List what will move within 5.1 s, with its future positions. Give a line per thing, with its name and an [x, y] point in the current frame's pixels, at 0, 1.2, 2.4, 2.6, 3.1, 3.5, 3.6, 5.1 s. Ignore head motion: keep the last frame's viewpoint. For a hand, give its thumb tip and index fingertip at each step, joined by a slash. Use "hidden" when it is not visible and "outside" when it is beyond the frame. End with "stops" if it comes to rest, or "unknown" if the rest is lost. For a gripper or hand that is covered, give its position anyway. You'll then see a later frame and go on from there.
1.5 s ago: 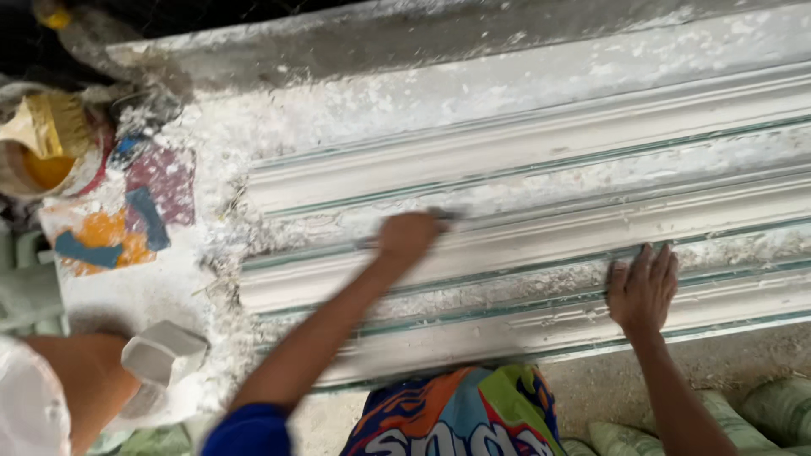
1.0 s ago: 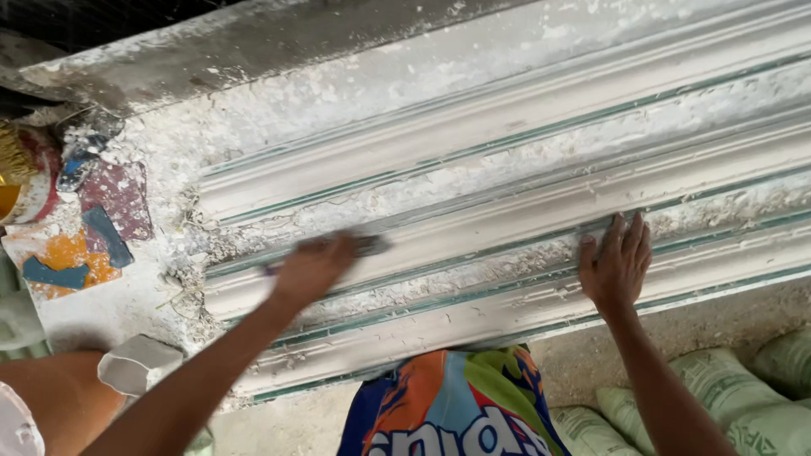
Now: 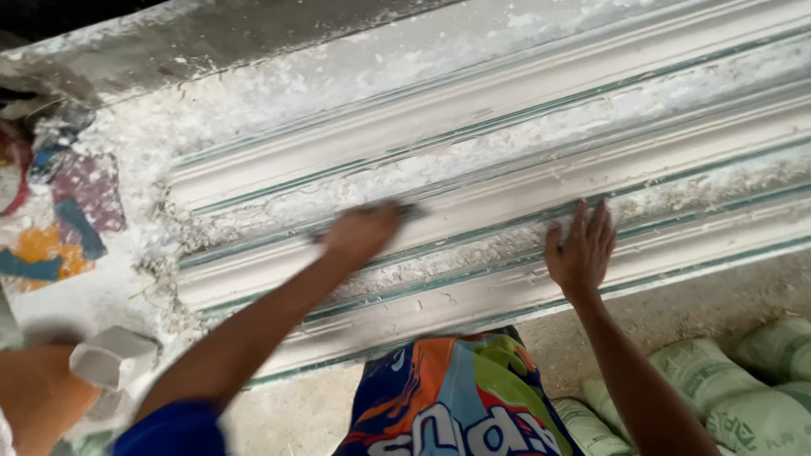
metal scraper with purple handle: [395, 213] [409, 212] [511, 172] [382, 208] [698, 103] [557, 153] [614, 128] [768, 113]
left hand: [375, 237]/[383, 218] [399, 235]/[403, 227] [525, 187]/[507, 187] [412, 209]/[379, 236] [713, 122]/[680, 140] [590, 153]/[541, 176] [644, 134]/[594, 158] outside/[741, 115]
right hand: [551, 239]/[582, 211] [649, 225]/[669, 189] [752, 183]/[783, 150] [746, 182]/[781, 150] [751, 182]/[788, 148] [743, 180]/[781, 149] [740, 182]/[780, 151] outside

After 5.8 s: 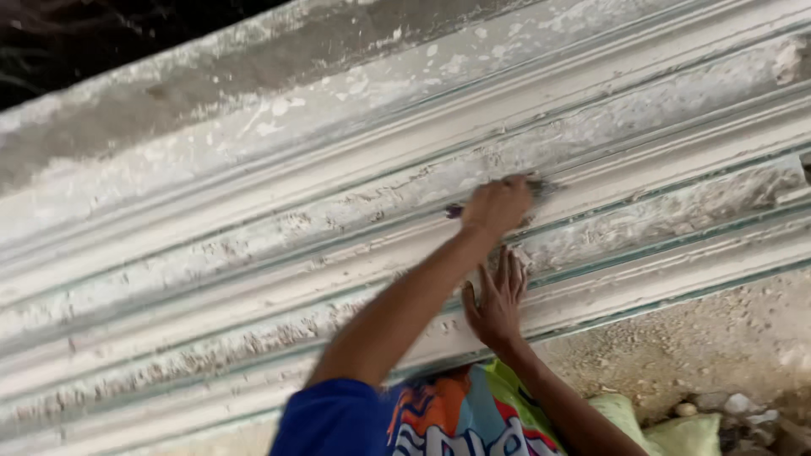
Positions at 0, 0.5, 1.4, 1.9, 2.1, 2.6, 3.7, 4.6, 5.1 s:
metal scraper with purple handle: [522, 190] [330, 244] [381, 223] [550, 176] [461, 221] [529, 188] [608, 163] [673, 123] [698, 120]
left hand: [516, 208]/[509, 200] [345, 244]/[342, 247] [395, 229]/[369, 246] [546, 201]/[548, 184] [458, 245]/[475, 215] [534, 206]/[534, 189] [625, 172]/[608, 168] [693, 129]/[661, 120] [717, 127]/[691, 119]
right hand: [476, 294]/[484, 270] [638, 232]/[657, 203] [625, 239]/[651, 203] [690, 220]/[706, 190] outside outside [799, 181]/outside [794, 184]/outside [793, 184]/outside

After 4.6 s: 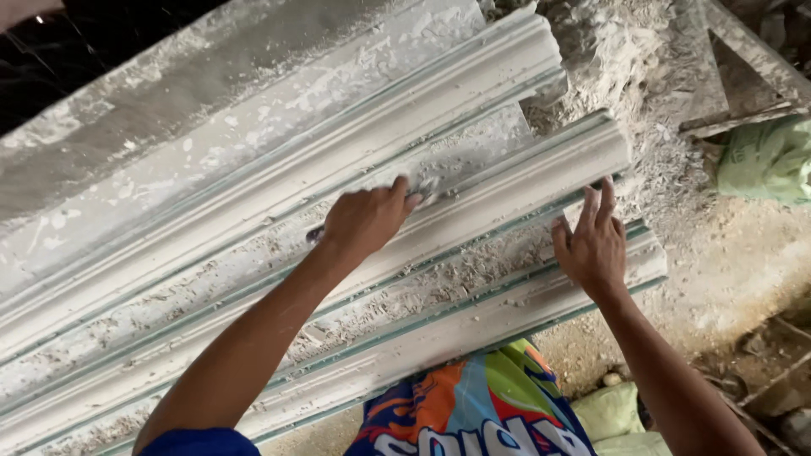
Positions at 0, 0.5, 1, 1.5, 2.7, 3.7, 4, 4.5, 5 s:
metal scraper with purple handle: [403, 199] [418, 200] [441, 182] [419, 196] [404, 225] [476, 184] [560, 141] [619, 114] [307, 414]
left hand: [415, 208]/[400, 192] [430, 208]/[416, 196] [455, 198]/[445, 183] [443, 201]/[425, 196] [392, 242]/[400, 228] [475, 205]/[476, 201] [557, 151]/[552, 162] [615, 137]/[613, 130] [325, 435]/[320, 420]
right hand: [558, 228]/[588, 194] [557, 229]/[589, 193] [554, 229]/[588, 193] [556, 231]/[590, 194] [557, 227]/[590, 195] [553, 232]/[587, 195] [554, 231]/[585, 195] [558, 227]/[588, 191] [544, 234]/[559, 204]

